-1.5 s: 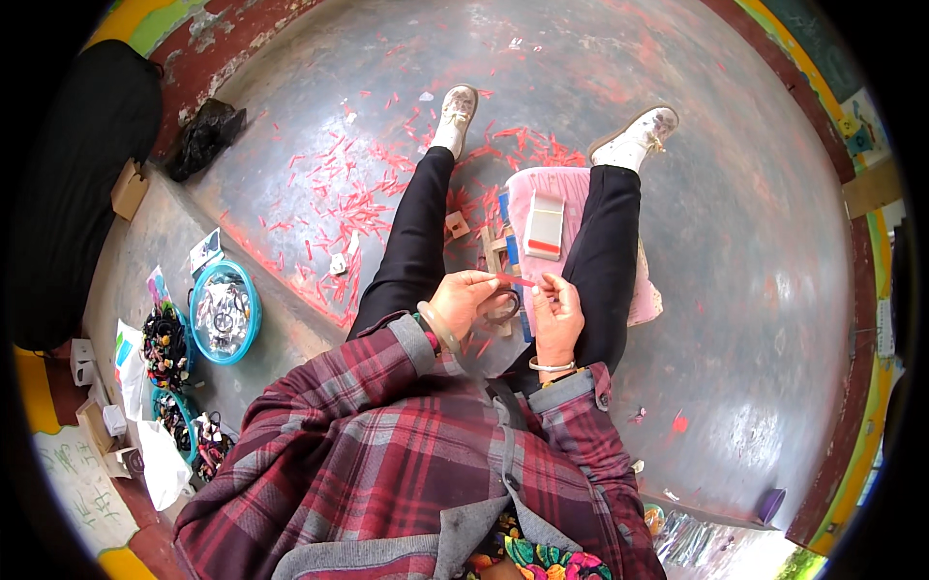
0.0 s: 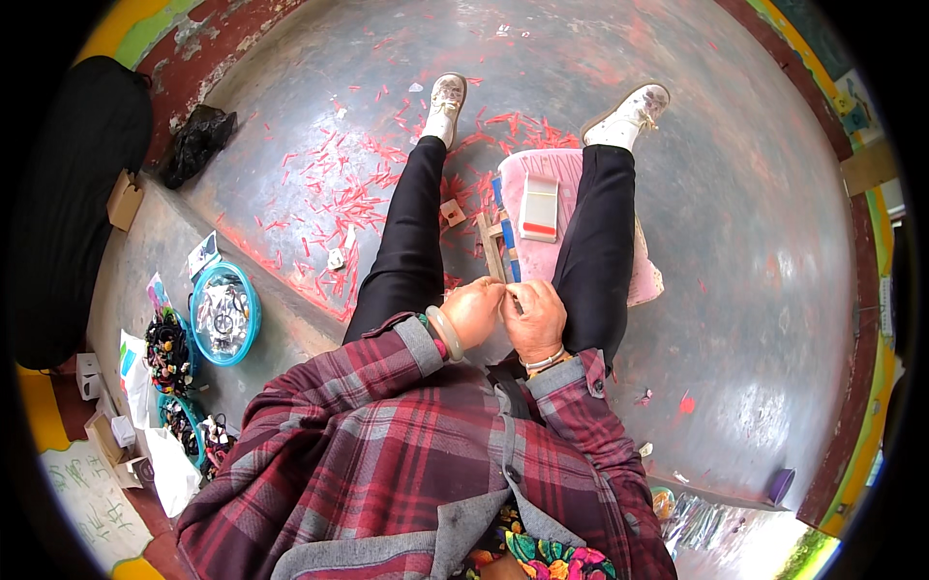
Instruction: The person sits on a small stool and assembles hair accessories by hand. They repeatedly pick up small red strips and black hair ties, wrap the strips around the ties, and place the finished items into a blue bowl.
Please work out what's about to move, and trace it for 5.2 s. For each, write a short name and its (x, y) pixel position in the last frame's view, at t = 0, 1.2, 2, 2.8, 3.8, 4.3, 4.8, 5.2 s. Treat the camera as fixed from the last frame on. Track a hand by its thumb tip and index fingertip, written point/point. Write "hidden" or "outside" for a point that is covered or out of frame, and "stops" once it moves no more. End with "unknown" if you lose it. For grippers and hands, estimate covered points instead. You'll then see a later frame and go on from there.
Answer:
black hair tie in a clear bag: (512, 304) (510, 303) (511, 297) (492, 303) (514, 313) (513, 322) stops
left hand: (494, 300)/(502, 292) (497, 294)/(504, 284) (496, 293)/(502, 290) (485, 272)/(495, 275) (499, 280)/(512, 280) (510, 297)/(519, 299) (506, 299)/(521, 302) (502, 294)/(520, 298)
right hand: (509, 294)/(512, 289) (509, 294)/(512, 283) (520, 290)/(521, 287) (641, 374)/(642, 377) (535, 306)/(534, 301) (534, 309)/(531, 301) (537, 315)/(533, 307) (537, 317)/(533, 313)

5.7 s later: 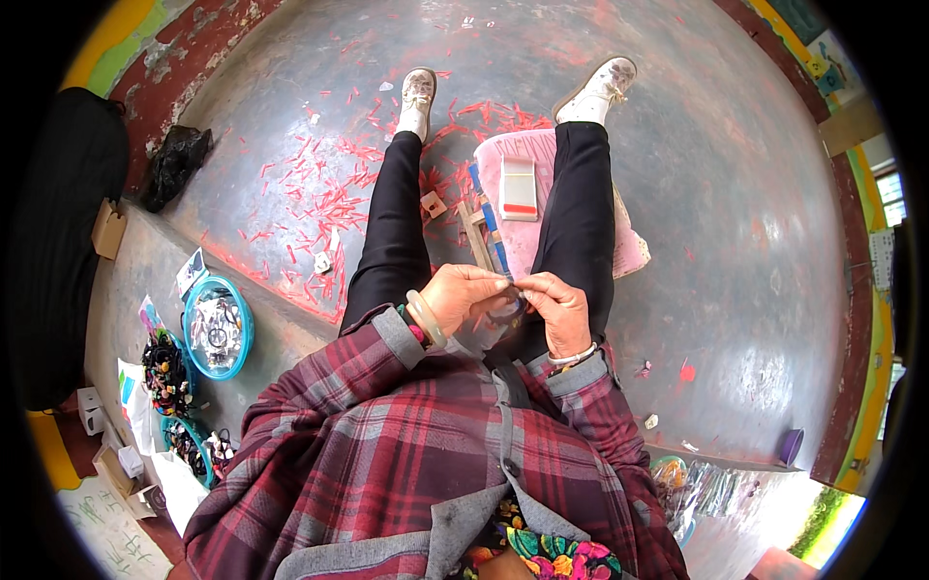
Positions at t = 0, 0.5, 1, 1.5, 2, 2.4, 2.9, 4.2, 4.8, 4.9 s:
black hair tie in a clear bag: (504, 304) (504, 300) (508, 302) (508, 304) (510, 301) (506, 302) (501, 305) (210, 342) hidden hidden
left hand: (497, 280)/(507, 284) (501, 279)/(509, 282) (500, 275)/(513, 284) (504, 291)/(507, 290) (495, 277)/(506, 282) (496, 276)/(506, 283) (502, 283)/(505, 286) (186, 361)/(185, 362) (222, 352)/(212, 346) (219, 351)/(213, 344)

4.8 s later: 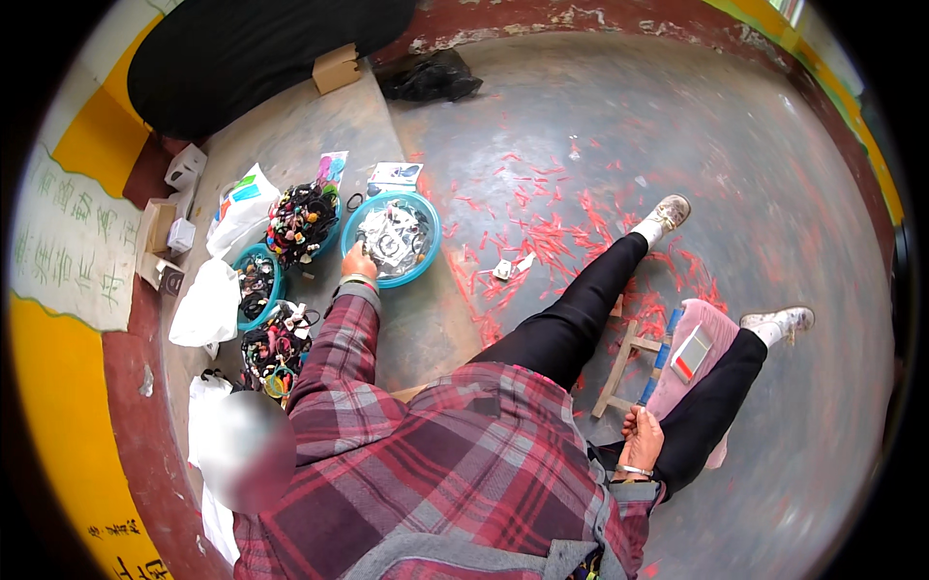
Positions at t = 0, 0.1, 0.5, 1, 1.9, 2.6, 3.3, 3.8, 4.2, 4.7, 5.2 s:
stack of clear bags with red strips: (691, 354) (691, 354) (691, 354) (691, 354) (670, 353) (635, 418) stops
left hand: (368, 254)/(364, 241) (366, 250)/(365, 240) (467, 224)/(466, 228) (682, 337)/(670, 324) (668, 344)/(670, 345) (639, 412)/(642, 413) (632, 411)/(634, 411) stops
right hand: (644, 409)/(635, 409) (643, 408)/(633, 408) (628, 406)/(618, 405) (605, 412)/(595, 411) (629, 411)/(620, 410) (661, 407)/(675, 398) stops

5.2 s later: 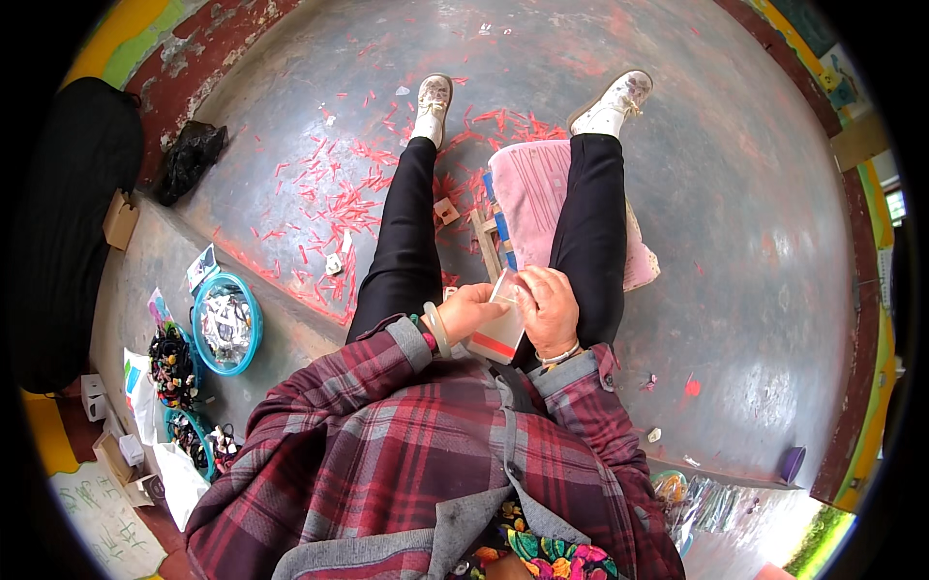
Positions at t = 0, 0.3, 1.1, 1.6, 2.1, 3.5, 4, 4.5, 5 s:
stack of clear bags with red strips: (502, 318) (502, 318) (502, 318) (503, 320) (503, 319) (494, 316) (496, 315) (499, 318) (493, 282)
single clear bag with a red strip: hidden hidden hidden hidden hidden hidden hidden (513, 301) (590, 255)
left hand: (505, 306)/(512, 303) (504, 307)/(512, 303) (505, 307)/(512, 304) (505, 308)/(510, 306) (505, 308)/(511, 304) (499, 300)/(506, 301) (501, 320)/(507, 298) (504, 327)/(512, 302) (492, 294)/(498, 275)
right hand: (520, 288)/(526, 270) (522, 291)/(528, 271) (523, 286)/(531, 271) (521, 289)/(527, 272) (521, 292)/(530, 287) (519, 301)/(518, 289) (522, 285)/(531, 281) (542, 276)/(542, 282) (623, 250)/(615, 252)

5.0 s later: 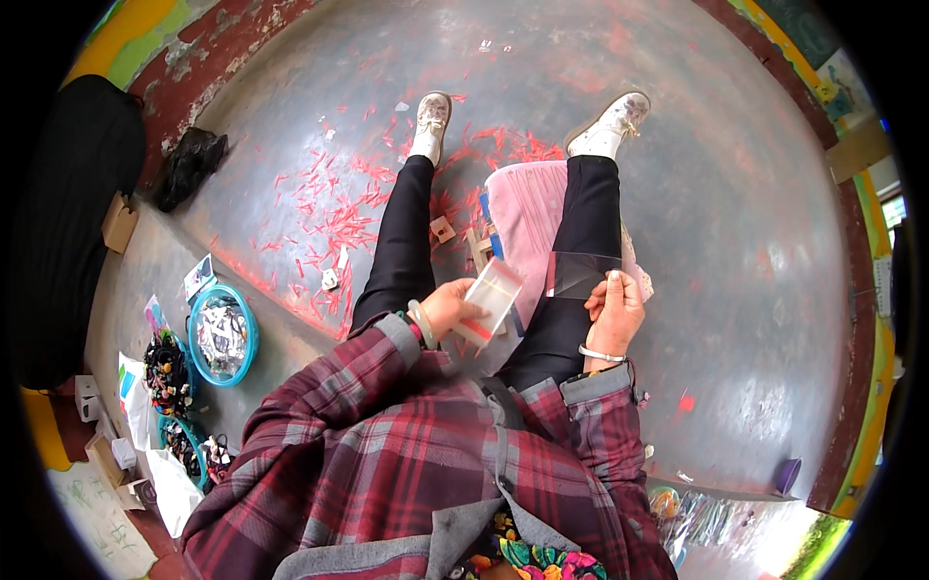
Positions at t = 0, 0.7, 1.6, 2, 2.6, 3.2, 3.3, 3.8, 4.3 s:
stack of clear bags with red strips: (488, 303) (526, 216) stops
single clear bag with a red strip: (584, 277) (587, 263) (494, 285) (523, 279) (514, 284) (514, 292) (516, 291) (516, 293) (507, 294)
left hand: (486, 315)/(493, 296) (524, 257)/(526, 242) (483, 284)/(485, 297) (499, 283)/(508, 288) (496, 291)/(497, 294) (491, 294)/(494, 293) (491, 294)/(496, 293) (491, 294)/(499, 289) (488, 289)/(490, 282)
right hand: (617, 273)/(608, 274) (616, 277)/(612, 271) (492, 322)/(519, 288) (534, 301)/(523, 292) (527, 304)/(516, 304) (514, 315)/(511, 313) (514, 315)/(513, 312) (514, 316)/(515, 317) (512, 314)/(522, 322)

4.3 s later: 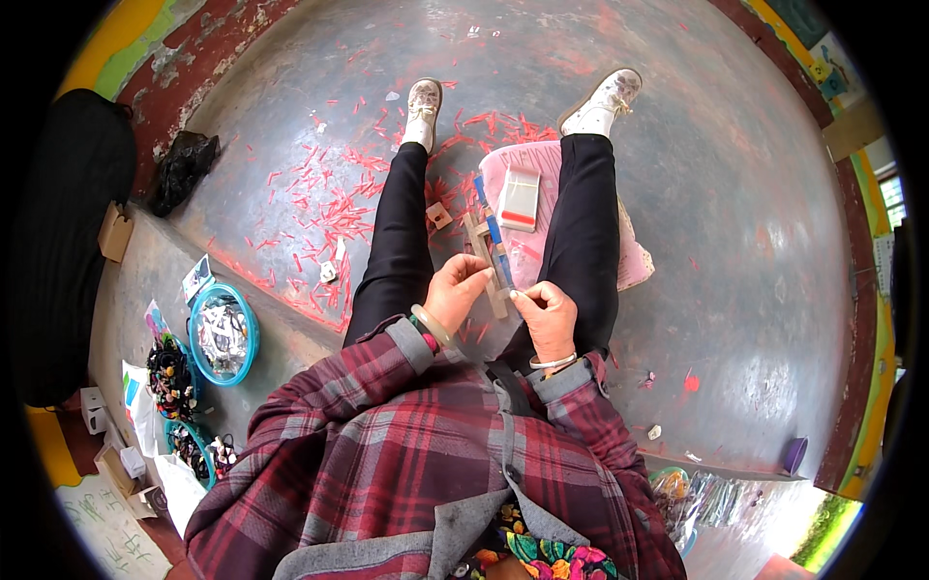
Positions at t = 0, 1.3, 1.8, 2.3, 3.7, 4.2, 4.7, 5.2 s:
single clear bag with a red strip: (507, 275) (512, 276) (511, 282) (510, 280) (524, 289) (510, 314) (505, 281) (515, 302)
left hand: (487, 272)/(488, 265) (500, 286)/(504, 286) (498, 284)/(504, 282) (494, 282)/(499, 279) (507, 297)/(508, 284) (513, 300)/(521, 291) (494, 281)/(503, 285) (508, 299)/(513, 304)
right hand: (513, 295)/(522, 303) (521, 297)/(522, 298) (515, 304)/(519, 304) (513, 302)/(509, 300) (511, 303)/(522, 308) (512, 304)/(522, 302) (517, 296)/(524, 285) (542, 281)/(538, 279)

